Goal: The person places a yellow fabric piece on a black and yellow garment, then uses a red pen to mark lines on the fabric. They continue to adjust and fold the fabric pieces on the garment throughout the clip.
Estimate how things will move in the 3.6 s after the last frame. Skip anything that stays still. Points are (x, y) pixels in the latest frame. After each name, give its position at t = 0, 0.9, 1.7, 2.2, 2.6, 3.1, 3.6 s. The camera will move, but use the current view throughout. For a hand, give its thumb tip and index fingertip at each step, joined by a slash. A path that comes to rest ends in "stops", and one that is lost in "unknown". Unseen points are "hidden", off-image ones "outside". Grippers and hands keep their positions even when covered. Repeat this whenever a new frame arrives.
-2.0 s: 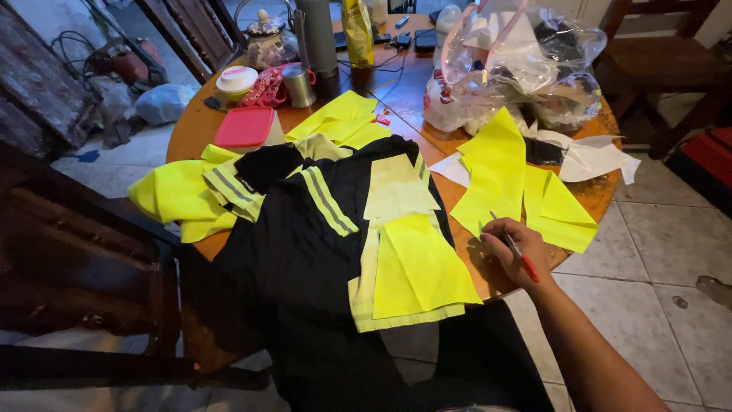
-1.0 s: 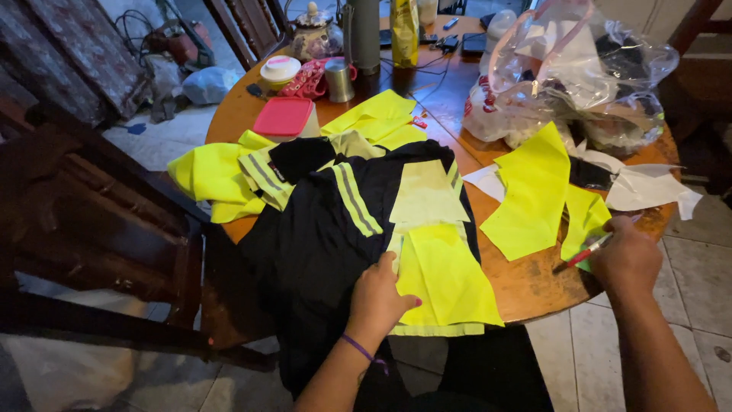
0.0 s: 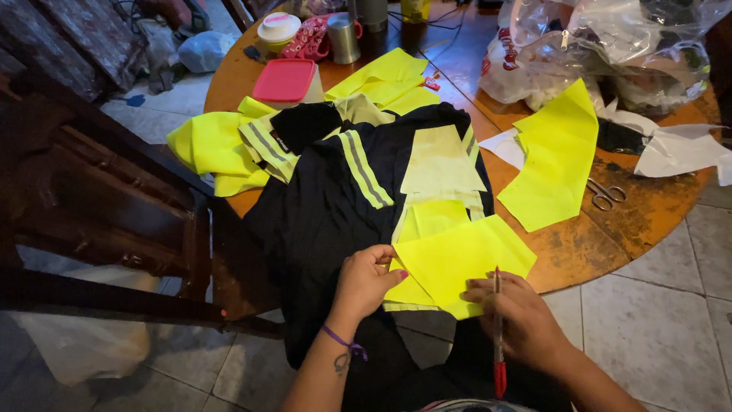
red pen: (499, 334) (660, 305) (677, 306) (630, 302) (645, 275) (569, 303) (573, 295)
yellow trapezoid fabric piece: (435, 220) (424, 259) (439, 262) (428, 246) (428, 246) (426, 289) (426, 290)
yellow trapezoid fabric piece: (463, 261) (577, 248) (579, 261) (515, 296) (497, 238) (476, 246) (479, 248)
left hand: (405, 273)/(404, 259) (495, 284)/(500, 273) (479, 324)/(469, 290) (470, 312)/(458, 252) (439, 255)/(400, 186) (392, 294)/(403, 269) (404, 284)/(394, 251)
right hand: (482, 314)/(469, 302) (627, 262)/(646, 268) (606, 267)/(627, 249) (535, 287)/(518, 255) (559, 250)/(578, 231) (519, 278)/(533, 287) (532, 280)/(536, 280)

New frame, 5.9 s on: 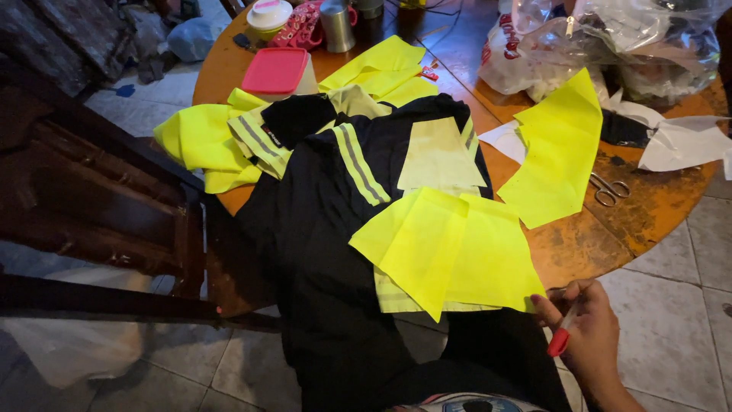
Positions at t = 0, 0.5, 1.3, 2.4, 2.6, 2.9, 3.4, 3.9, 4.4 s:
red pen: (565, 327) (574, 313) (565, 304) (573, 292) (582, 284) (591, 283) (636, 302) (522, 286) (553, 275)
yellow trapezoid fabric piece: (494, 257) (500, 259) (486, 258) (466, 272) (465, 274) (464, 270) (541, 231) (473, 282) (464, 300)
yellow trapezoid fabric piece: (414, 246) (414, 245) (319, 210) (295, 230) stops
left hand: (428, 407)/(440, 410) (433, 314)/(439, 309) (309, 206)/(264, 185) (394, 255)/(453, 235) (399, 256)/(454, 236) (410, 260)/(452, 241) (440, 296)/(420, 237) (466, 281)/(475, 249) (430, 253)/(465, 259)
right hand: (536, 299)/(564, 298) (547, 289)/(577, 287) (543, 285)/(571, 280) (529, 263)/(527, 263) (523, 272)/(527, 269) (529, 261)/(557, 245) (589, 267)/(605, 256) (485, 275)/(508, 234) (499, 252)/(530, 253)

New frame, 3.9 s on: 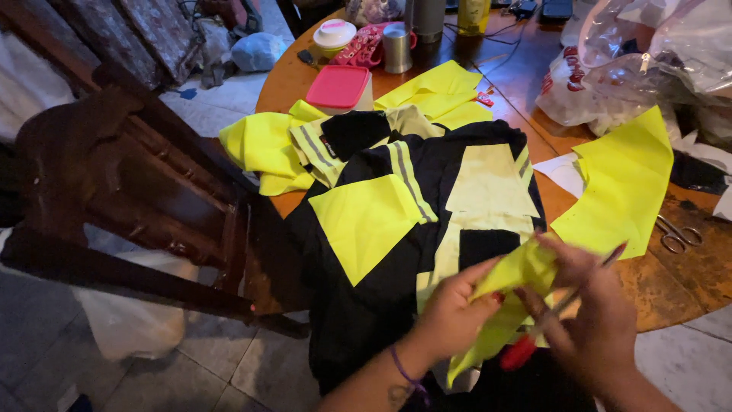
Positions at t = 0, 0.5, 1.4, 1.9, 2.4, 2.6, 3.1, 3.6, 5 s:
red pen: (558, 309) (591, 303) (541, 292) (544, 284) (599, 287) (621, 273) (614, 264) (607, 264) (560, 273)
yellow trapezoid fabric piece: (506, 300) (495, 318) (496, 316) (499, 308) (511, 313) (562, 332) (565, 322) (567, 319) (503, 303)
yellow trapezoid fabric piece: (364, 223) (364, 223) (350, 236) (408, 253) (413, 258) (430, 260) (503, 284) (505, 287) (417, 262)
left hand: (499, 298)/(512, 267) (465, 266)/(500, 277) (387, 257)/(388, 240) (374, 243)/(383, 230) (379, 247)/(386, 232) (394, 251)/(399, 240) (464, 267)/(477, 254) (468, 270)/(473, 259) (390, 238)/(397, 232)
right hand: (520, 294)/(547, 256) (535, 274)/(568, 278) (517, 272)/(544, 273) (521, 265)/(544, 267) (563, 271)/(566, 255) (603, 272)/(589, 258) (600, 264)/(584, 251) (590, 264)/(570, 249) (522, 253)/(547, 252)

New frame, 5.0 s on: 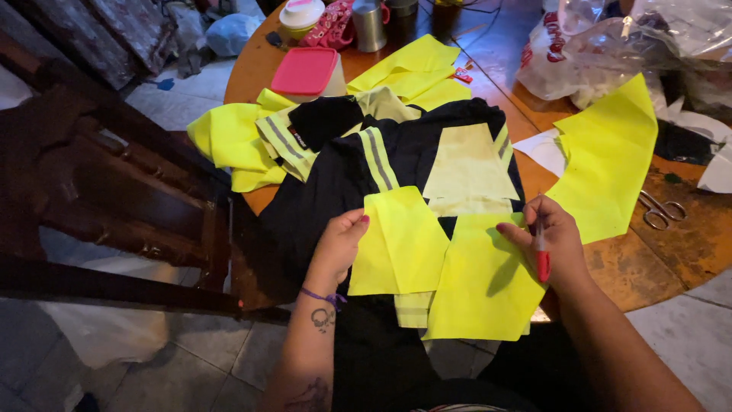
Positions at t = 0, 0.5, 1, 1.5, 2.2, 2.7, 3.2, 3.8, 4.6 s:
red pen: (541, 246) (536, 241) (579, 227) (565, 176) (543, 197) (543, 200) (538, 195) (507, 183) (530, 190)
yellow trapezoid fabric piece: (485, 279) (485, 279) (528, 248) (496, 179) (483, 190) stops
yellow trapezoid fabric piece: (397, 244) (366, 226) (347, 232) stops
left hand: (370, 221)/(378, 213) (334, 197)/(338, 192) (500, 287)/(492, 201) (499, 168)/(502, 138) (452, 198)/(442, 157) (455, 196)/(447, 153) (450, 200)/(473, 164) (463, 215)/(474, 163) (452, 189)/(445, 167)
right hand: (503, 228)/(528, 226) (500, 227)/(526, 222) (541, 193)/(574, 198) (536, 176)/(546, 163) (521, 199)/(542, 186) (527, 199)/(550, 189) (515, 198)/(533, 179) (482, 205)/(495, 146) (512, 184)/(521, 173)

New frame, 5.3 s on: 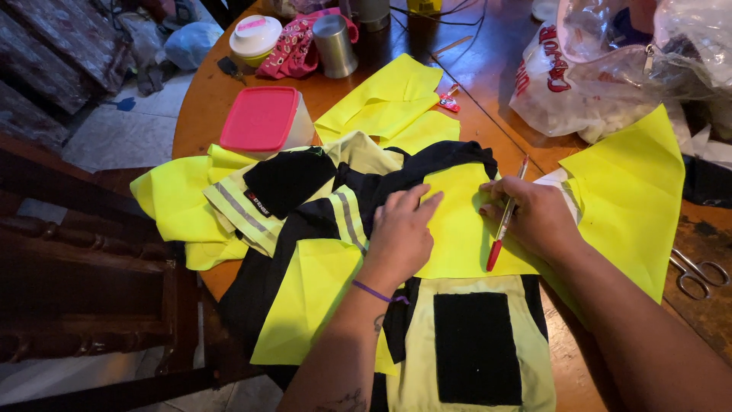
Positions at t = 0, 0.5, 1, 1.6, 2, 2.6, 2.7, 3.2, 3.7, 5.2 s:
red pen: (507, 217) (508, 218) (509, 219) (514, 219) (572, 191) (534, 231) (534, 232) (522, 231) (519, 229) (517, 250)
left hand: (425, 231)/(438, 197) (441, 236)/(439, 204) (436, 255)/(433, 207) (418, 271)/(426, 211) (415, 274)/(426, 209) (418, 272)/(427, 212) (418, 272)/(426, 212) (416, 272)/(426, 212) (415, 271)/(424, 211) (416, 274)/(432, 217)
right hand: (492, 207)/(494, 201) (493, 209)/(495, 203) (487, 211)/(493, 200) (493, 225)/(495, 201) (558, 171)/(573, 172) (518, 239)/(535, 222) (523, 239)/(535, 222) (505, 242)/(514, 222) (504, 232)/(517, 214) (506, 271)/(512, 244)

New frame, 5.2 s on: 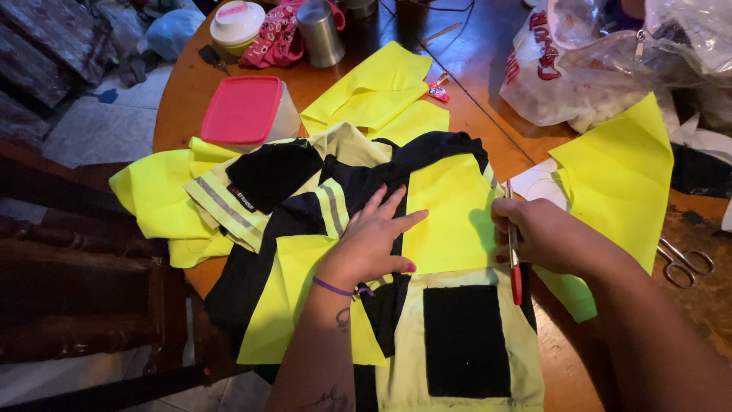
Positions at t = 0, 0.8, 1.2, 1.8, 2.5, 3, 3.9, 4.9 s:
red pen: (512, 244) (460, 233) (458, 232) (459, 231) (495, 217) (495, 216) (473, 233) (489, 198)
yellow trapezoid fabric piece: (452, 217) (440, 216) (437, 215) (438, 215) (449, 218) (448, 218) (444, 221) (451, 221)
left hand: (410, 270)/(426, 212) (414, 270)/(423, 217) (419, 257)/(418, 199) (420, 243)/(413, 199) (420, 234)/(418, 204) (419, 232)/(415, 201) (416, 237)/(415, 203) (427, 234)/(428, 194)
right hand: (501, 265)/(507, 238) (434, 235)/(433, 188) (434, 241)/(435, 183) (439, 241)/(432, 187) (486, 206)/(491, 199) (491, 211)/(492, 202) (458, 217)/(463, 197) (450, 186)/(460, 181)

